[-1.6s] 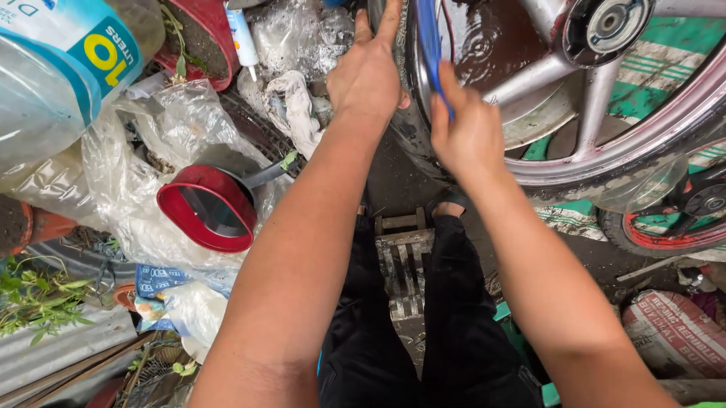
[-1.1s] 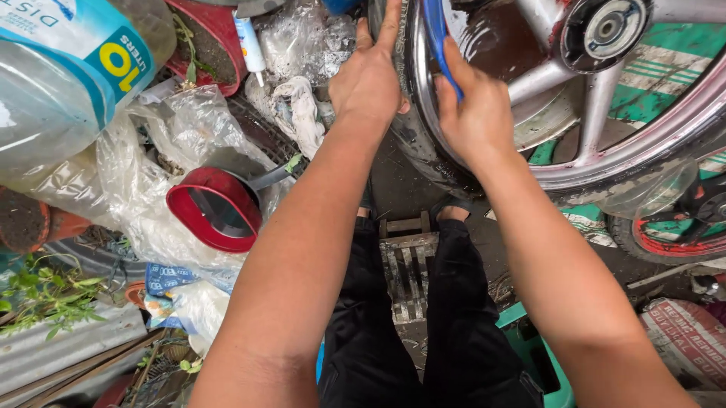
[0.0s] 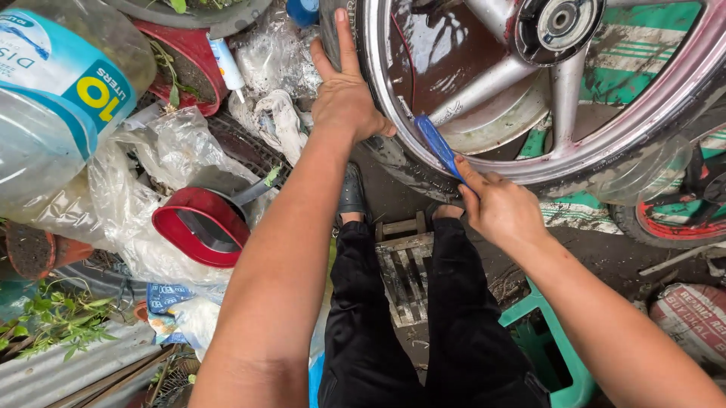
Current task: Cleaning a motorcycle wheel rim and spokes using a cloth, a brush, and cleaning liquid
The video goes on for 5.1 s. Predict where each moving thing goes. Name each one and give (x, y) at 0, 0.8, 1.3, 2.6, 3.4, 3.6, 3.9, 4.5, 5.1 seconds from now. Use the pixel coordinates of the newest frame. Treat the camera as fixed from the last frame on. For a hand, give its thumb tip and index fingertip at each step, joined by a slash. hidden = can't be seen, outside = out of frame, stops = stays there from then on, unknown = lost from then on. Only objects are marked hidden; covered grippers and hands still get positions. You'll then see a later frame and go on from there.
blue scrub brush: (445, 153) (438, 140) (422, 121) (439, 146) (427, 130) (441, 150) (450, 160) (417, 121) (419, 124)
right hand: (459, 183)/(454, 151) (457, 173)/(450, 141) (443, 155)/(435, 124) (463, 174)/(453, 144) (450, 161)/(443, 135) (464, 173)/(455, 146) (464, 181)/(457, 152) (434, 152)/(430, 123) (437, 151)/(427, 124)

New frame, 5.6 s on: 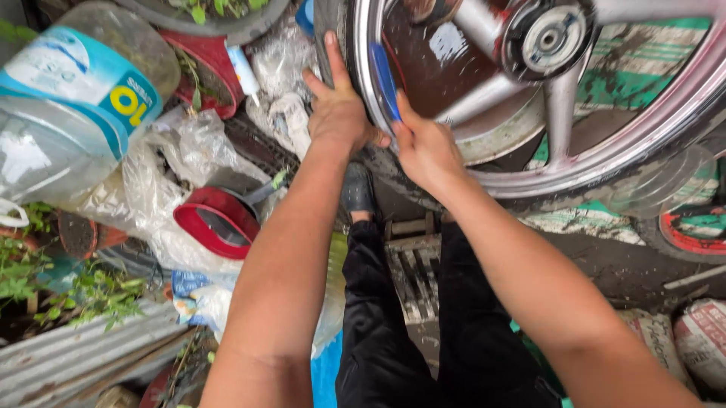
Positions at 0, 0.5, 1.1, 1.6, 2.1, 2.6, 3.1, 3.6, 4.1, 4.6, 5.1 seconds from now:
blue scrub brush: (389, 88) (390, 40) (392, 18) (384, 36) outside outside (399, 110) (430, 166) (436, 173) (451, 140) (468, 129)
left hand: (382, 143)/(322, 38) (386, 144)/(325, 42) (382, 139)/(325, 43) (360, 120)/(327, 43) (390, 145)/(326, 47) stops
right hand: (403, 123)/(403, 91) (395, 85)/(402, 50) (391, 56)/(404, 19) (380, 70)/(397, 33) (398, 18)/outside (403, 1)/outside (406, 147)/(411, 106) (450, 184)/(439, 150) (447, 206)/(445, 161) (473, 196)/(472, 137) (485, 182)/(472, 137)

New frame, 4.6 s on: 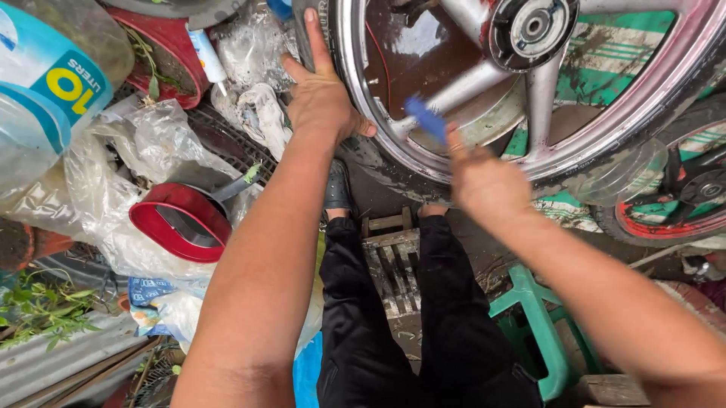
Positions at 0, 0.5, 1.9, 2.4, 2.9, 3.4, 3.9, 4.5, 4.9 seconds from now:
blue scrub brush: (437, 127) (455, 115) (408, 144) (416, 137) (389, 106) (408, 132) (399, 117) (404, 129) (425, 158)
right hand: (461, 184)/(458, 123) (474, 169)/(459, 124) (429, 188)/(443, 131) (438, 172)/(435, 131) (407, 130)/(402, 119) (411, 161)/(414, 128) (400, 145)/(404, 118) (404, 158)/(407, 133) (434, 184)/(443, 160)

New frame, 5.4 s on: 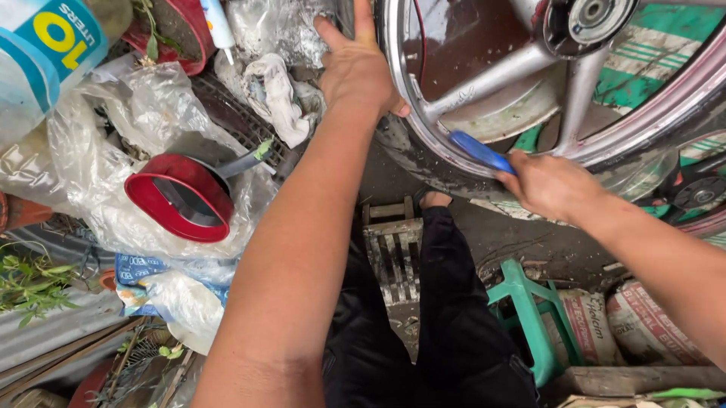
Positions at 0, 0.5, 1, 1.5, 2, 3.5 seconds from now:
blue scrub brush: (489, 156) (458, 145) (487, 160) (506, 186) (507, 185) (494, 171)
left hand: (401, 117)/outside (399, 112)/outside (397, 114)/outside (396, 114)/outside (396, 116)/(339, 9) (394, 113)/(337, 15)
right hand: (494, 176)/(508, 174) (478, 165)/(493, 167) (492, 176)/(507, 179) (516, 195)/(533, 203) (517, 190)/(538, 199) (494, 182)/(513, 184)

